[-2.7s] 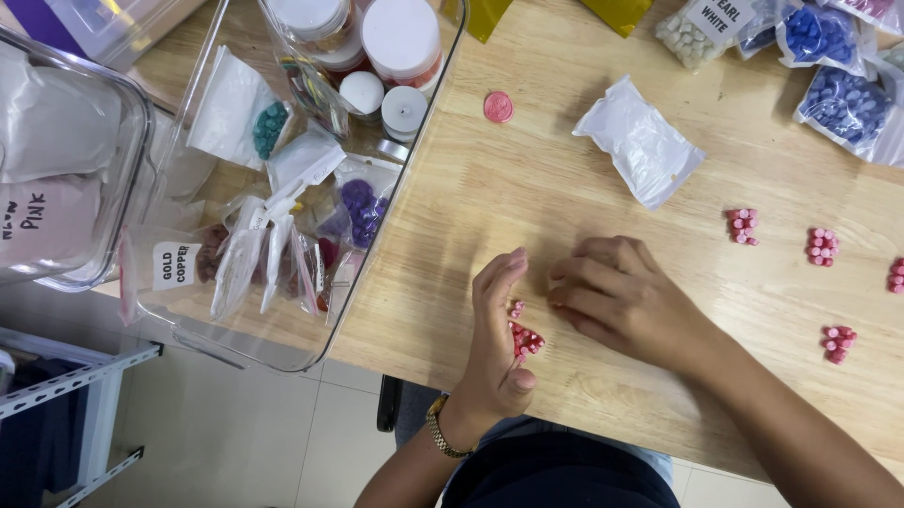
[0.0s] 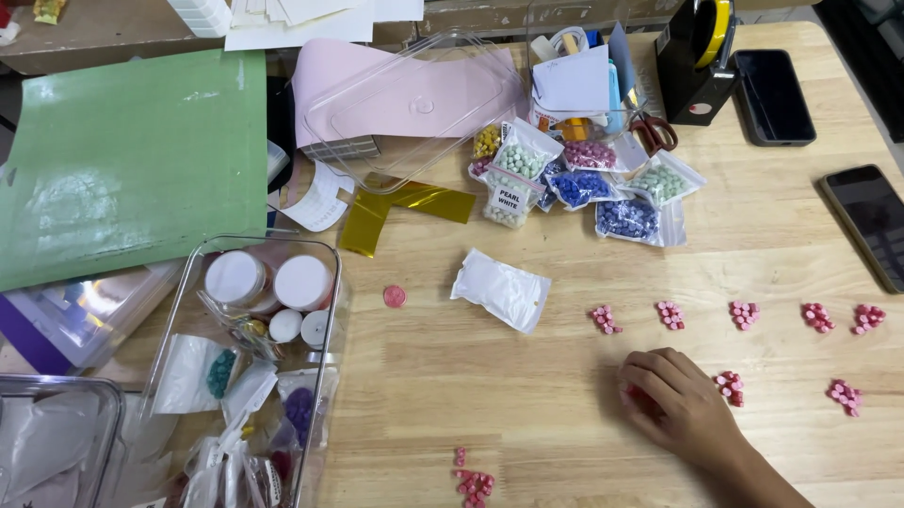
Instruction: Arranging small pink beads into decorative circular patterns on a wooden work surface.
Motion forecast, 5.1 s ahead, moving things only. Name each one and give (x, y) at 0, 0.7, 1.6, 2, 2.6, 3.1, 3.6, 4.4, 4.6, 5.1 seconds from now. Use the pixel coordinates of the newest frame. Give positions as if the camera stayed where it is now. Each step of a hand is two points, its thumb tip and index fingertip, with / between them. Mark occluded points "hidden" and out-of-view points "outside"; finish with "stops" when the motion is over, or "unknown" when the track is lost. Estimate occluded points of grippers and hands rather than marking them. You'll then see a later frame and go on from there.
pink and red bead pile: (475, 485) (475, 485) (475, 485) (463, 483) (454, 489) (450, 500) (450, 500) (457, 505) stops
right hand: (623, 388)/(621, 376) (602, 427)/(604, 417) (472, 474)/(453, 464) (447, 470)/(442, 466) (478, 488)/(466, 486) (481, 474)/(470, 469) (502, 431)/(495, 425) (465, 492)/(451, 490) (473, 467)/(461, 462) (473, 461)/(462, 455)

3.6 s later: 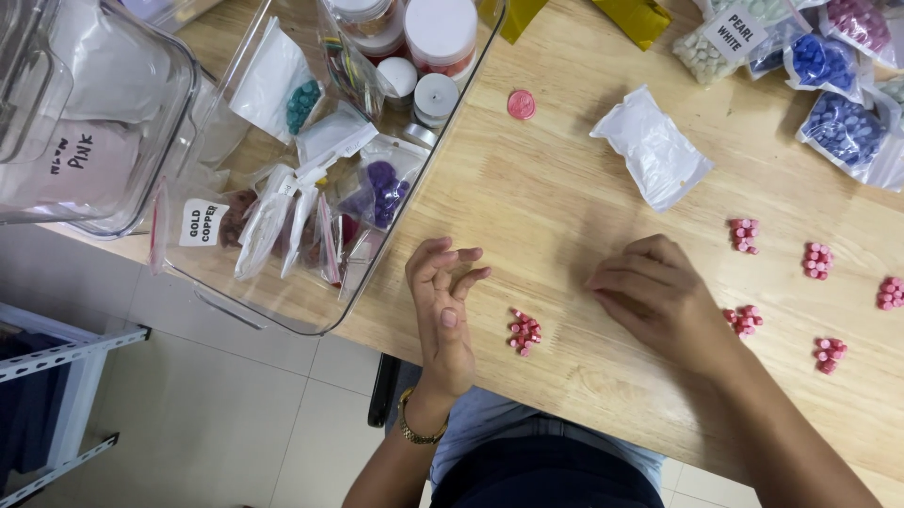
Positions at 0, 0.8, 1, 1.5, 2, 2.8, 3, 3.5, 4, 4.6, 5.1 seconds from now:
right hand: (592, 292)/(589, 283) (532, 330)/(519, 322) (547, 312)/(538, 302) (551, 306)/(542, 296) (529, 314)/(524, 311) (555, 289)/(552, 282) (532, 323)/(524, 319) (515, 334)/(514, 328) (557, 288)/(563, 275) (605, 262)/(618, 274) (636, 258)/(649, 263)

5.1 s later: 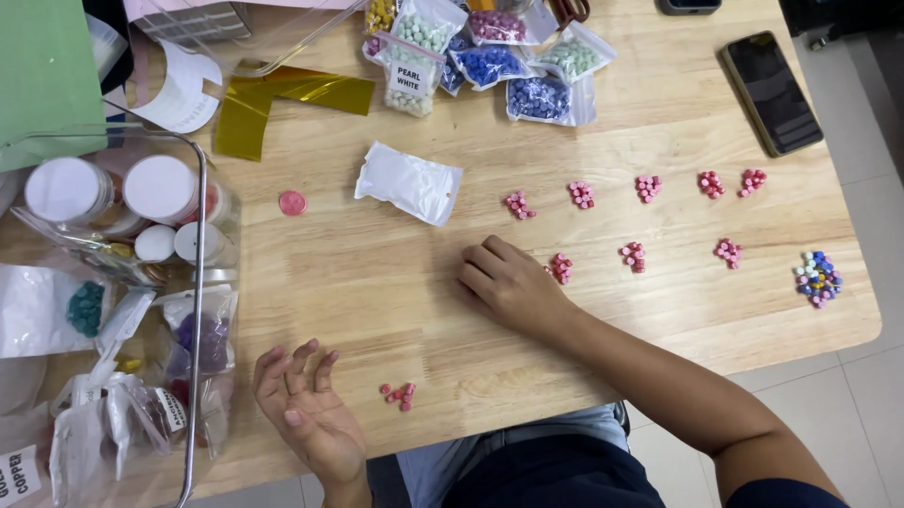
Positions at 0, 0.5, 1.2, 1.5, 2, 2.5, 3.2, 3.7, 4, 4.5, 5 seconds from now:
left hand: (289, 413)/(289, 365) (405, 433)/(373, 389) (389, 411)/(380, 387) (386, 407)/(381, 388) (382, 406)/(371, 386) (385, 406)/(373, 386) (385, 397)/(383, 391) (399, 400)/(384, 387) (443, 403)/(369, 355) (450, 372)/(368, 315) (439, 369)/(372, 314)
right hand: (452, 278)/(466, 276) (432, 390)/(419, 370) (401, 411)/(396, 385) (398, 398)/(400, 382) (396, 398)/(389, 385) (402, 386)/(392, 378) (419, 370)/(409, 362) (460, 371)/(448, 365) (481, 372)/(473, 368) (495, 381)/(488, 376) (488, 375)/(479, 371)

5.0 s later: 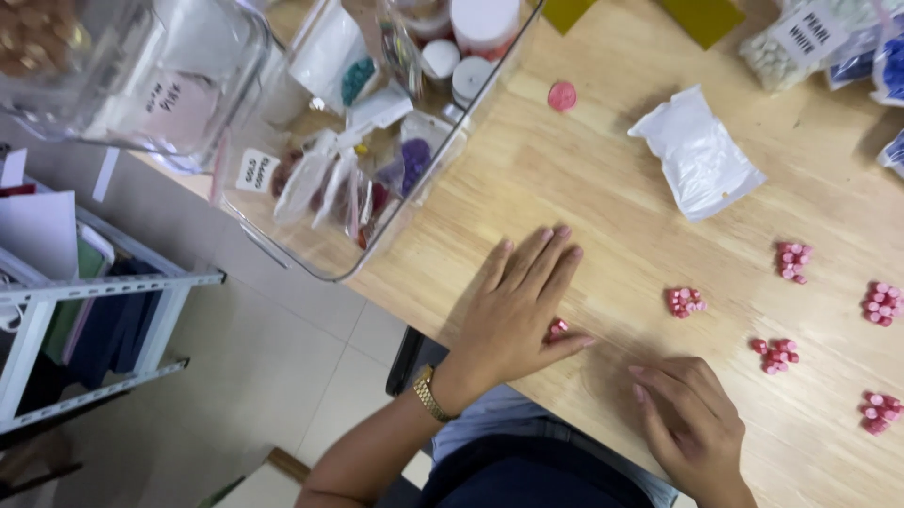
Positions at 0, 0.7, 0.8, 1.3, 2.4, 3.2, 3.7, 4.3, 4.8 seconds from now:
left hand: (600, 341)/(579, 248) (589, 349)/(594, 275) (583, 351)/(589, 274) (572, 345)/(579, 269) (578, 336)/(586, 276) (580, 337)/(589, 282) stops
right hand: (639, 384)/(634, 374) (869, 503)/(856, 491) outside outside outside (888, 338)/outside (817, 319)/(857, 247) (661, 323)/(666, 272) (709, 366)/(739, 321)

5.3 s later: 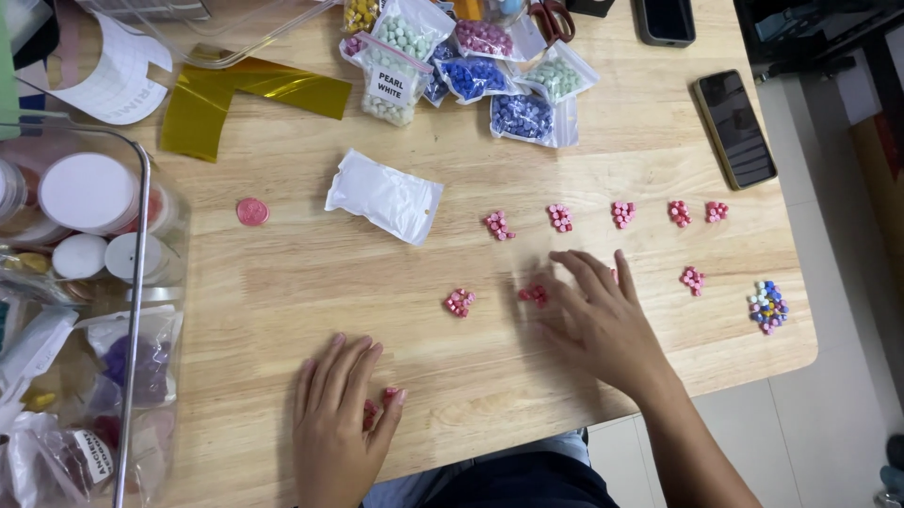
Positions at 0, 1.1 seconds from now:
left hand: (398, 391)/(380, 349) (383, 413)/(320, 355)
right hand: (538, 325)/(536, 282) (660, 302)/(719, 245)

